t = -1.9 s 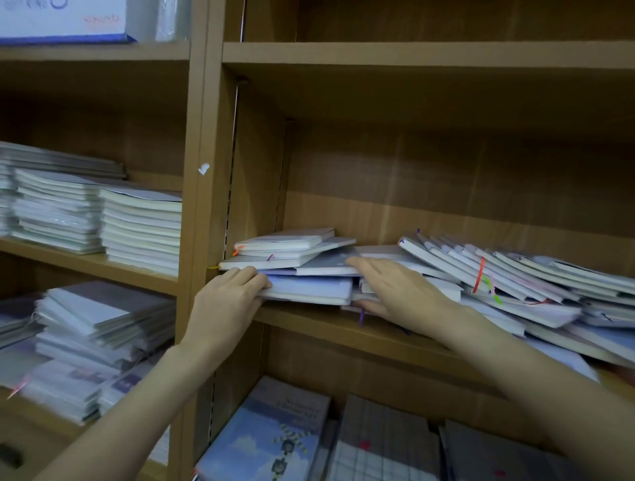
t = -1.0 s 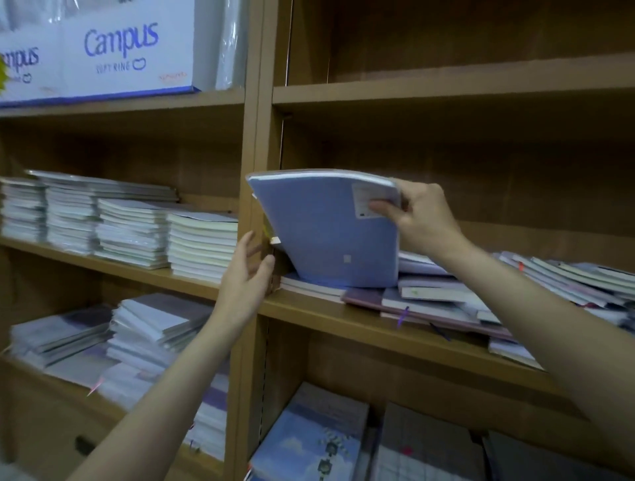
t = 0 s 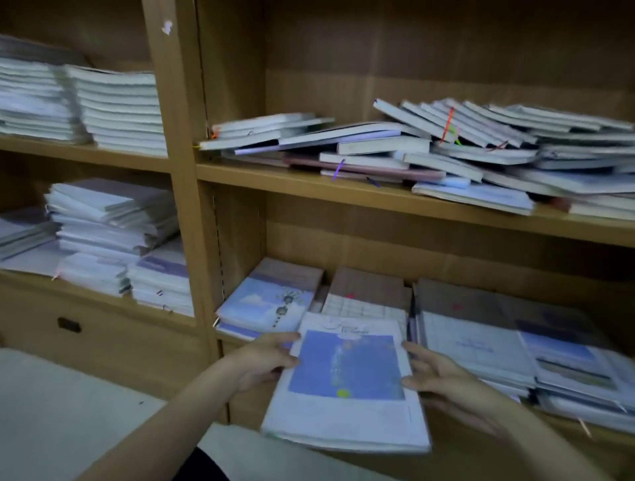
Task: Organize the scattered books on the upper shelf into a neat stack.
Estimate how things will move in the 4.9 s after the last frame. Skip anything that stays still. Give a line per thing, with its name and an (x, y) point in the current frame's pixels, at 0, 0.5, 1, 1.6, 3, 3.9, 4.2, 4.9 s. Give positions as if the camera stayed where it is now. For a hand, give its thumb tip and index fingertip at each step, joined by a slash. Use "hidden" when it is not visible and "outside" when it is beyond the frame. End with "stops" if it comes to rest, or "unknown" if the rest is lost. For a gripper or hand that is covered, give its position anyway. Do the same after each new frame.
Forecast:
white notebook with blue picture: (349, 379) (278, 297) (275, 295) stops
black and white notebook: (347, 132) (347, 132) (347, 132) (347, 132) (347, 132) (338, 125) (327, 128) (327, 142)
lavender notebook: (317, 144) (317, 144) (317, 144) (317, 144) (317, 144) (317, 144) (274, 145) (275, 196)
grey notebook with yellow ribbon: (260, 137) (260, 137) (260, 137) (260, 137) (260, 137) (275, 126) (264, 127) (252, 147)
white notebook with magenta ribbon: (263, 129) (263, 129) (263, 129) (263, 129) (263, 129) (281, 123) (279, 121) (264, 138)
white notebook with orange ribbon: (263, 121) (263, 121) (263, 121) (263, 121) (263, 121) (276, 115) (273, 116) (266, 129)
left hand: (298, 362)/(301, 342) (257, 327)/(264, 309) (242, 308)/(253, 290) (286, 163)/(290, 140) (325, 178)/(326, 157) (257, 127)/(254, 117) (257, 112)/(254, 104) (243, 187)/(229, 147)
right hand: (394, 379)/(389, 343) (302, 320)/(304, 310) (318, 297)/(310, 289) (401, 162)/(395, 155) (426, 159)/(431, 155) (323, 134)/(324, 132) (345, 145)/(345, 143) (360, 155)/(352, 150)

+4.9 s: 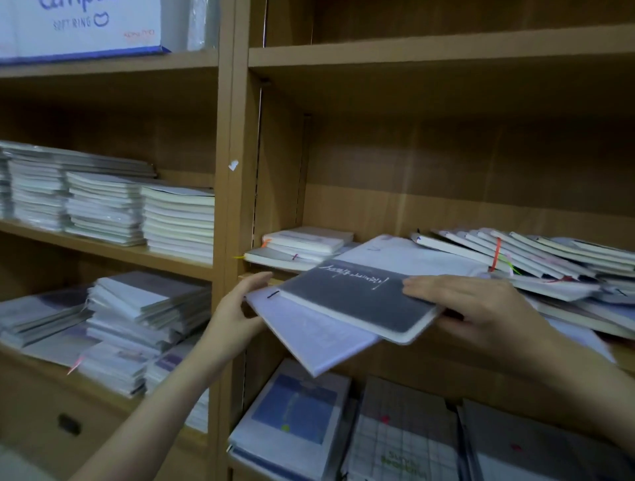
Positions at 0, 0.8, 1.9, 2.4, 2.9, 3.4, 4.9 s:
black and white notebook: (382, 286) (391, 404) (419, 450) (436, 441) (436, 441) (406, 442) (414, 437)
lavender notebook: (322, 332) outside (293, 471) (373, 477) (336, 408) (298, 417) (306, 411)
left hand: (285, 312)/(275, 270) (264, 428)/(278, 401) (315, 385)/(325, 387) (323, 379)/(328, 364) (262, 424)/(267, 411) (291, 479)/(299, 440) (350, 276)/(357, 265)
right hand: (417, 302)/(404, 288) outside/(444, 446) outside/(425, 443) (427, 464)/(431, 479) (374, 430)/(367, 422) outside/(409, 464) (447, 317)/(437, 300)

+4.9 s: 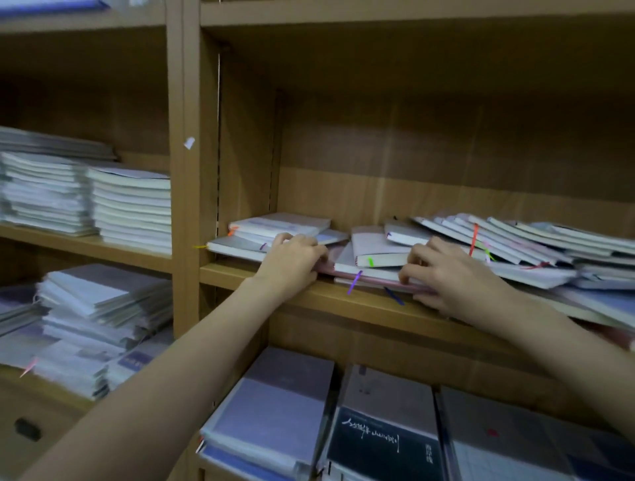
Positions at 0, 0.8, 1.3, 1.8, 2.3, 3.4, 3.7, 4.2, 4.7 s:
maroon notebook with white label: (372, 280) (382, 274) (386, 195) (321, 325) outside (390, 433) (395, 435) (392, 436) (402, 426)
left hand: (322, 264)/(331, 252) (356, 273)/(354, 271) (327, 266)/(309, 229) (269, 369)/(267, 318) (246, 441)/(259, 436) outside/(352, 441) (346, 428)/(353, 402) (317, 464)/(323, 429) (319, 438)/(337, 412)
right hand: (423, 305)/(413, 288) (408, 278)/(377, 253) (421, 189)/(415, 177) (372, 388)/(355, 325) outside/(351, 440) (416, 478)/(424, 444) (449, 453)/(442, 419) outside/(418, 463) (441, 459)/(436, 408)

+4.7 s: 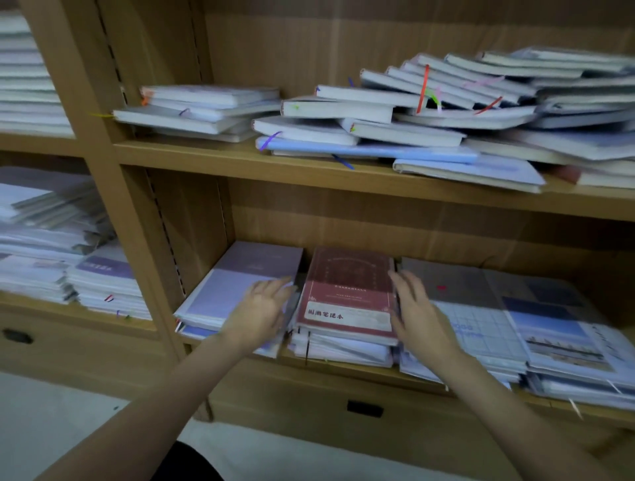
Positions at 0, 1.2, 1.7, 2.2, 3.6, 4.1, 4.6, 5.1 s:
light blue notebook with arc design: (367, 150) (380, 140) (369, 90) (342, 68) (277, 301) (231, 271) stops
white notebook with orange ribbon: (208, 94) (208, 94) (208, 94) (208, 94) (208, 94) (208, 94) (208, 94) (195, 90)
left hand: (280, 304)/(297, 282) (299, 149)/(315, 122) (304, 71)/(300, 52) (226, 60)/(199, 38) (232, 313)/(232, 298) (175, 276)/(183, 258) (162, 143)/(166, 111) (148, 175)/(143, 124)
right hand: (391, 307)/(388, 268) (446, 142)/(434, 134) (423, 52)/(433, 37) outside (315, 319)/(307, 302) (324, 278)/(318, 258) (315, 159)/(297, 133) (190, 106)/(210, 86)

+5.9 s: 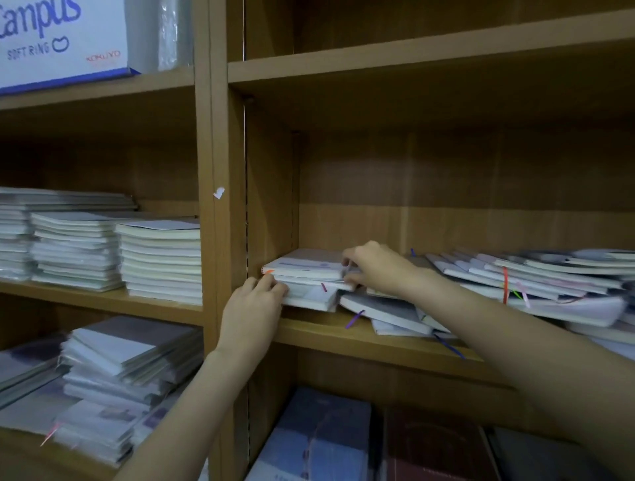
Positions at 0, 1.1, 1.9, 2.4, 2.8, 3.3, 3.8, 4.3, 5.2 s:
grey notebook with yellow ribbon: (308, 298) (332, 246) outside outside outside outside outside stops
left hand: (285, 295)/(291, 273) (256, 239)/(271, 252) outside outside outside outside (536, 300)/(537, 264) (454, 293)/(429, 270) (376, 297)/(370, 274)
right hand: (344, 274)/(343, 262) (385, 211)/(383, 207) outside outside outside outside outside (532, 296)/(525, 246) (467, 283)/(457, 253)

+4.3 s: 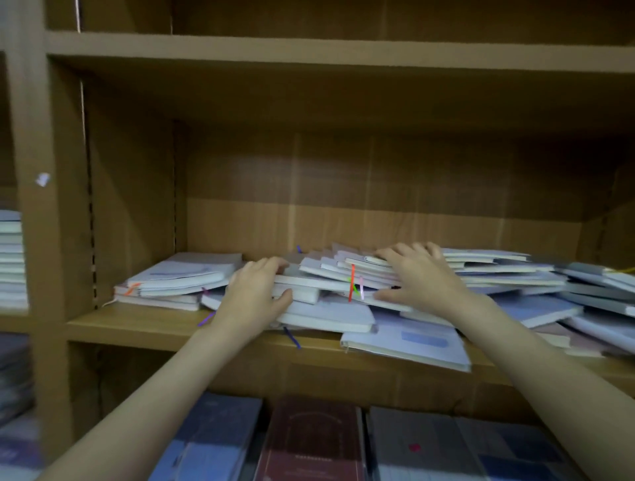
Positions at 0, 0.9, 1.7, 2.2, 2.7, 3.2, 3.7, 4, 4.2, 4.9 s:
white notebook with magenta ribbon: (184, 285) (184, 285) (188, 283) (188, 271) (175, 279) (189, 269) (235, 279) (269, 250) (335, 208) (356, 253)
white notebook with orange ribbon: (186, 271) (186, 271) (184, 269) (181, 262) (167, 267) (169, 263) (184, 272) (188, 270) (183, 272) (178, 278)
left hand: (294, 286)/(287, 265) (232, 293)/(232, 270) (121, 314)/(102, 285) (123, 310)/(90, 275) (120, 313)/(81, 263) (124, 314)/(91, 260) (163, 295)/(176, 270) (155, 287)/(177, 266) (186, 285)/(203, 264) (186, 322)/(204, 312)
right hand: (369, 286)/(369, 242) (309, 276)/(307, 248) (201, 291)/(210, 257) (201, 270)/(223, 269) (224, 276)/(211, 262) (237, 252)/(218, 250) (266, 263)/(250, 262) (310, 230)/(300, 218) (395, 202)/(382, 186) (296, 309)/(301, 291)

